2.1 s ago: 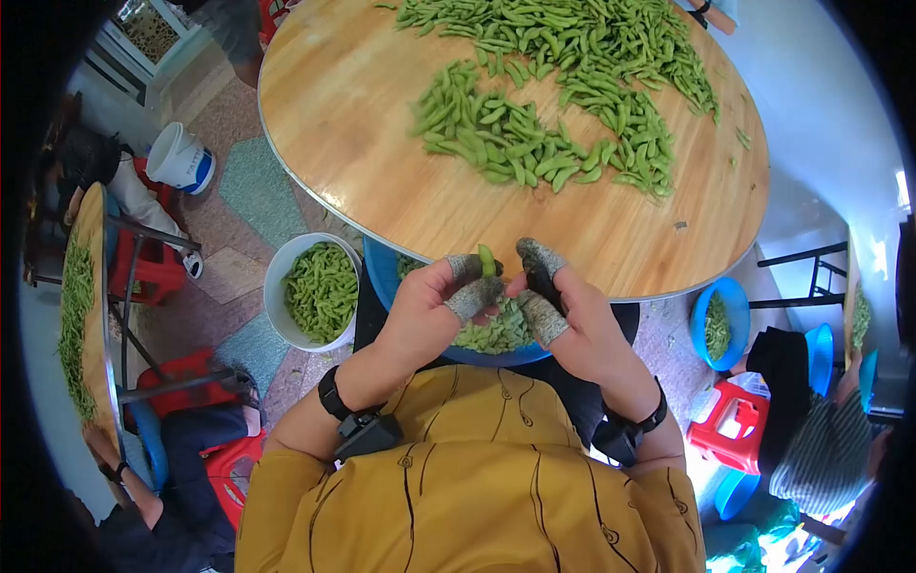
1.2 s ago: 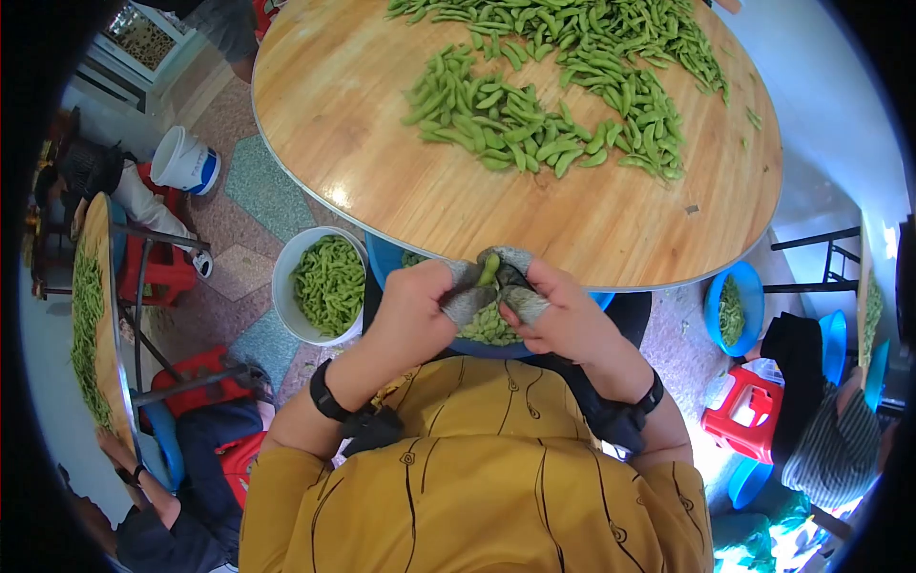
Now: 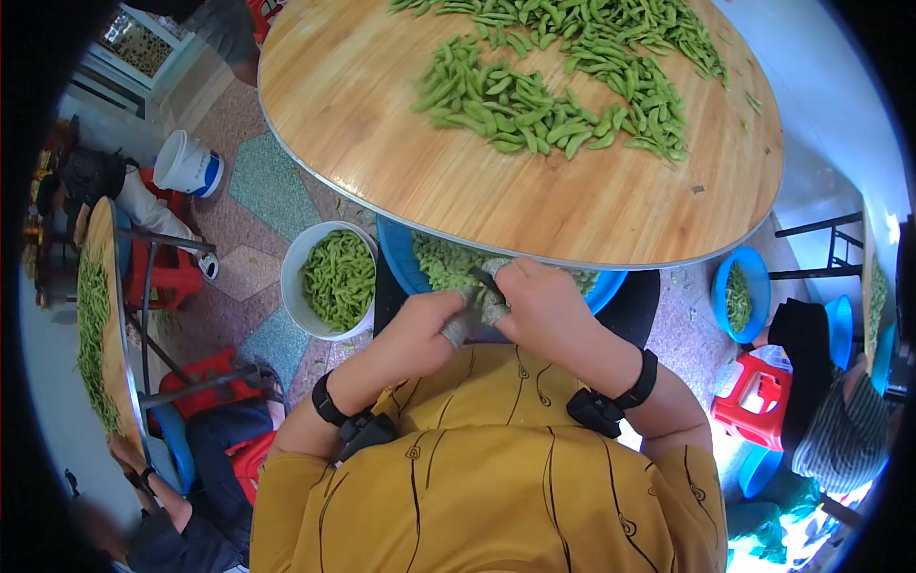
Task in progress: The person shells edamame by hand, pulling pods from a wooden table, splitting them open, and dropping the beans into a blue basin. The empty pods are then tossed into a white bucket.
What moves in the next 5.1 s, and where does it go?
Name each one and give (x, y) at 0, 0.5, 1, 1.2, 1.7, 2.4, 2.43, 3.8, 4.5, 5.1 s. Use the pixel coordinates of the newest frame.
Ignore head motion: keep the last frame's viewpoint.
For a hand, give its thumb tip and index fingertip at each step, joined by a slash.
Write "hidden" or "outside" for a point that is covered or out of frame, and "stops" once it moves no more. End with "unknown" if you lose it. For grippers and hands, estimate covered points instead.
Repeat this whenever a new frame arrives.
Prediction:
green edamame pod: (479, 291) (485, 283) (491, 276) (427, 254) hidden hidden hidden hidden hidden hidden
green edamame pod: hidden hidden hidden hidden (502, 211) (497, 248) (497, 249) hidden hidden hidden
green edamame pod: hidden hidden hidden hidden hidden hidden hidden hidden (535, 201) (518, 237)
left hand: (464, 318)/(467, 323) (478, 302)/(488, 300) (484, 295)/(489, 271) (432, 284)/(430, 256) (482, 247)/(499, 229) (484, 265)/(490, 247) (485, 264)/(489, 248) (355, 279)/(346, 265) (526, 234)/(535, 228) (508, 260)/(505, 257)
right hand: (501, 312)/(505, 290) (494, 305)/(497, 273) (510, 290)/(508, 257) (578, 152)/(587, 132) (530, 233)/(537, 211) (519, 281)/(500, 238) (519, 279)/(500, 239) (525, 188)/(530, 165) (561, 212)/(549, 196) (542, 272)/(518, 243)

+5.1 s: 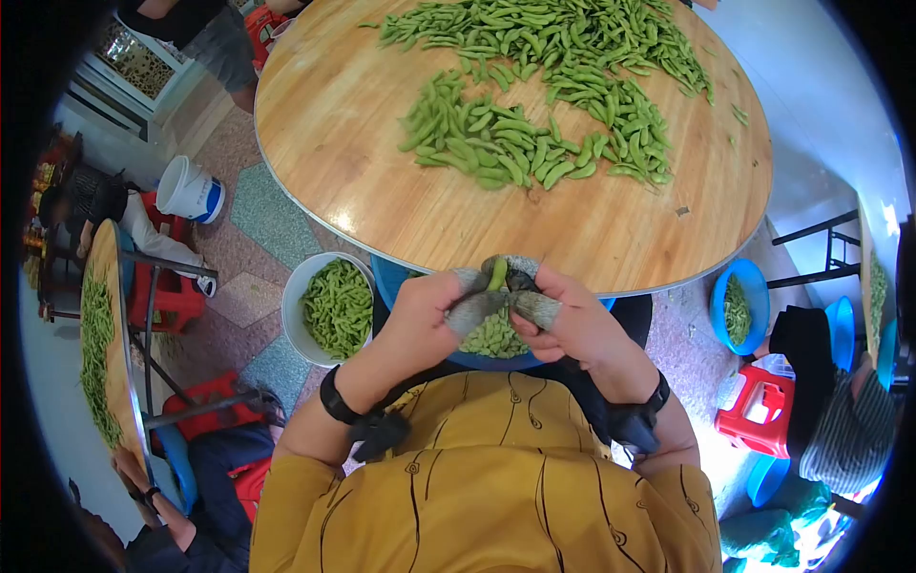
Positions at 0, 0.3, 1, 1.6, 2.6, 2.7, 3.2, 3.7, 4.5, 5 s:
green edamame pod: (497, 274) (490, 294) (500, 284) (449, 304) (468, 309) (461, 317) (350, 280) hidden hidden hidden
green edamame pod: hidden hidden hidden hidden hidden hidden hidden (455, 255) (472, 282) (477, 297)
left hand: (488, 296)/(485, 293) (474, 311)/(472, 323) (480, 316)/(491, 321) (432, 332)/(434, 328) (459, 327)/(468, 331) (441, 320)/(451, 319) (346, 297)/(349, 300) (458, 280)/(469, 263) (462, 297)/(460, 283) (475, 314)/(470, 294)
right hand: (520, 307)/(496, 280) (523, 324)/(496, 300) (518, 313)/(504, 285) (495, 341)/(493, 317) (470, 340)/(480, 328) (476, 331)/(492, 309) (516, 185)/(534, 170) (474, 287)/(483, 261) (494, 308)/(475, 275) (507, 328)/(491, 307)

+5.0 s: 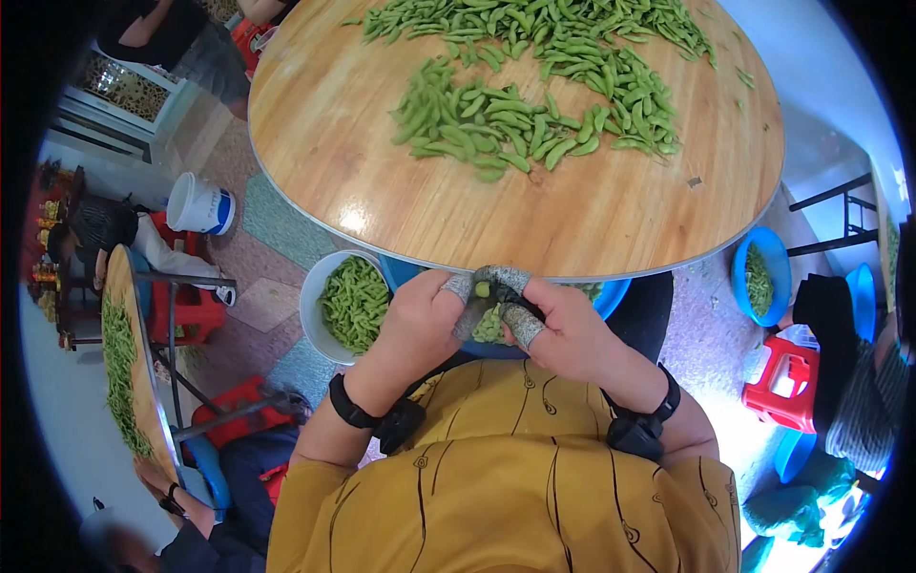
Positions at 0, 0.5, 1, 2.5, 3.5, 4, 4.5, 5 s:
green edamame pod: (482, 289) (486, 308) (462, 295) hidden hidden hidden hidden hidden
green edamame pod: hidden hidden hidden (485, 272) (466, 309) (493, 319) (399, 298) hidden
green edamame pod: hidden hidden hidden (488, 175) (488, 175) (488, 175) (488, 175) (494, 218)
left hand: (482, 306)/(475, 286) (482, 339)/(492, 330) (450, 317)/(452, 316) (478, 294)/(487, 286) (444, 307)/(458, 321) (480, 320)/(491, 322) (395, 319)/(392, 301) (406, 280)/(403, 259)
right hand: (515, 319)/(496, 298) (502, 319)/(504, 287) (482, 317)/(487, 296) (517, 307)/(503, 263) (484, 311)/(475, 302) (498, 323)/(503, 300) (486, 308)/(491, 283) (492, 189)/(508, 177)

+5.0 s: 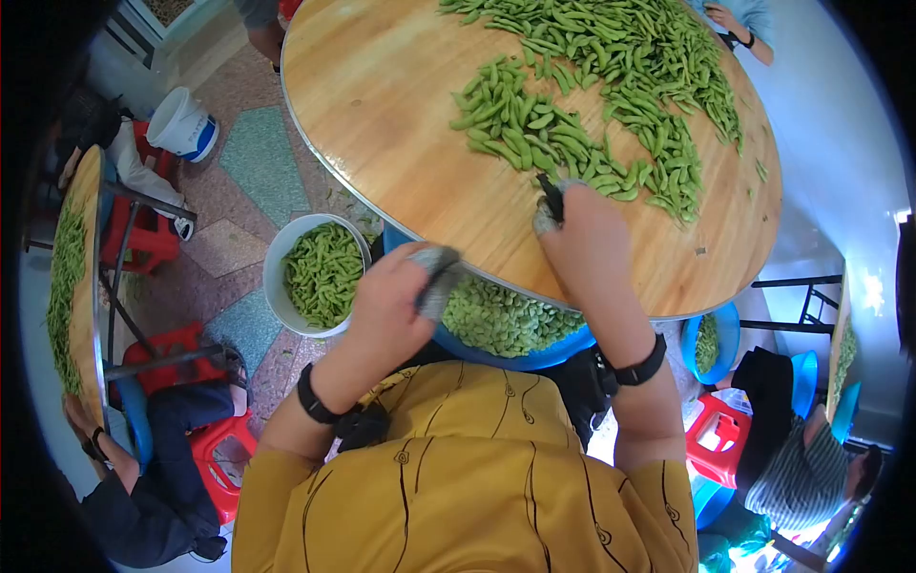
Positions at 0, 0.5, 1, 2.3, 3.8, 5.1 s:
green edamame pod: (534, 235) (528, 279) (524, 300) (496, 292) hidden hidden
green edamame pod: hidden hidden hidden hidden (574, 253) (549, 272)
left hand: (448, 276)/(451, 253) (526, 304)/(528, 304) (518, 314)/(520, 318) (490, 318)/(489, 318) (563, 279)/(568, 266) (546, 285)/(550, 260)
right hand: (546, 209)/(564, 202) (553, 323)/(545, 281) (551, 333)/(531, 300) (524, 318)/(531, 294) (592, 298)/(581, 259) (572, 299)/(561, 281)

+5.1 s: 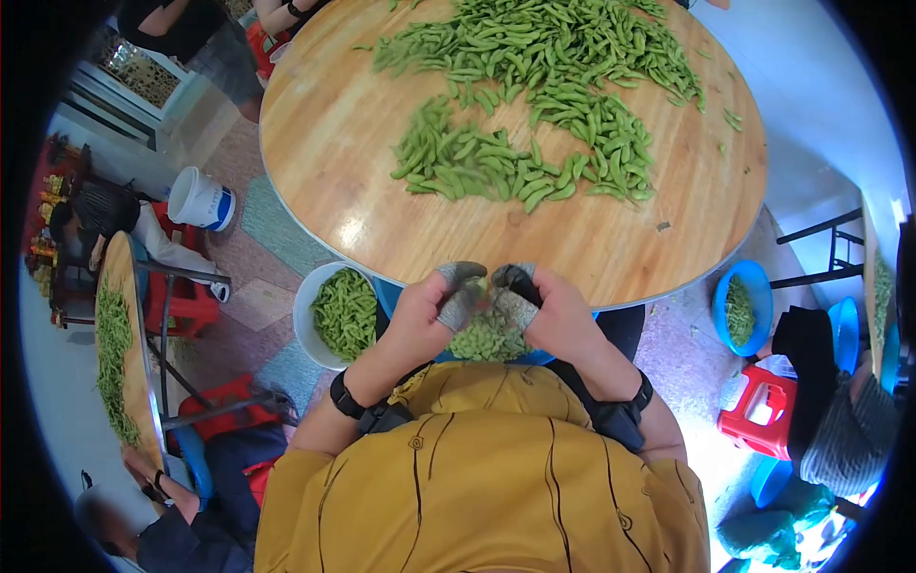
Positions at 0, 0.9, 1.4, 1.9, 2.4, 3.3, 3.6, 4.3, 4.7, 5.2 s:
green edamame pod: (477, 285) (462, 310) (463, 318) hidden hidden hidden hidden hidden hidden hidden
green edamame pod: hidden hidden hidden hidden hidden (473, 243) (475, 272) (480, 273) (466, 306) hidden
green edamame pod: hidden hidden hidden hidden hidden (532, 207) (532, 207) (532, 207) (532, 207) (504, 229)
left hand: (474, 296)/(479, 274) (464, 325)/(474, 283) (455, 340)/(460, 313) (365, 313)/(371, 284) (394, 278)/(400, 264) (464, 266)/(465, 254) (464, 294)/(465, 285) (472, 293)/(484, 297) (440, 332)/(457, 314) (334, 306)/(328, 288)
right hand: (500, 305)/(492, 290) (476, 314)/(476, 298) (481, 308)/(482, 293) (546, 191)/(560, 174) (526, 205)/(534, 194) (497, 278)/(480, 244) (496, 297)/(474, 273) (500, 298)/(491, 271) (485, 321)/(483, 293) (528, 226)/(537, 207)

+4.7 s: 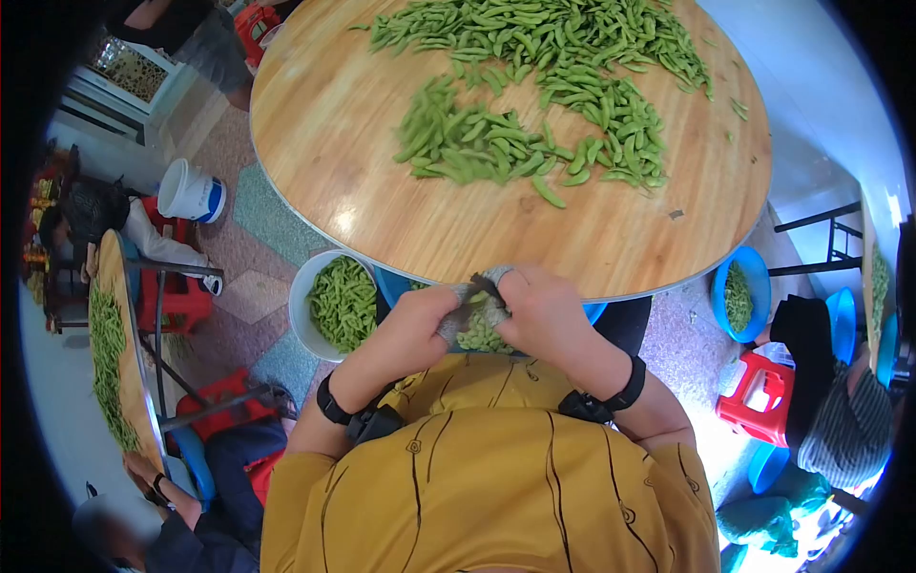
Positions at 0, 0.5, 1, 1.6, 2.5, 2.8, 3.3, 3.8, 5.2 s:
green edamame pod: (547, 192) (518, 215) (488, 240) (502, 262) (510, 283) (508, 283) (510, 288) (507, 309) (500, 285)
left hand: (452, 326)/(470, 307) (335, 300)/(328, 280) (499, 261)/(511, 259) (490, 281)/(488, 270) (514, 307)/(514, 303) (507, 309)/(515, 310) (497, 298)/(504, 318) (513, 303)/(522, 321) (488, 304)/(492, 307)
right hand: (499, 313)/(497, 284) (544, 213)/(554, 193) (530, 280)/(529, 253) (521, 285)/(505, 253) (524, 277)/(518, 280) (524, 283)/(516, 278) (522, 297)/(516, 284) (525, 291)/(518, 289) (518, 287)/(515, 276)

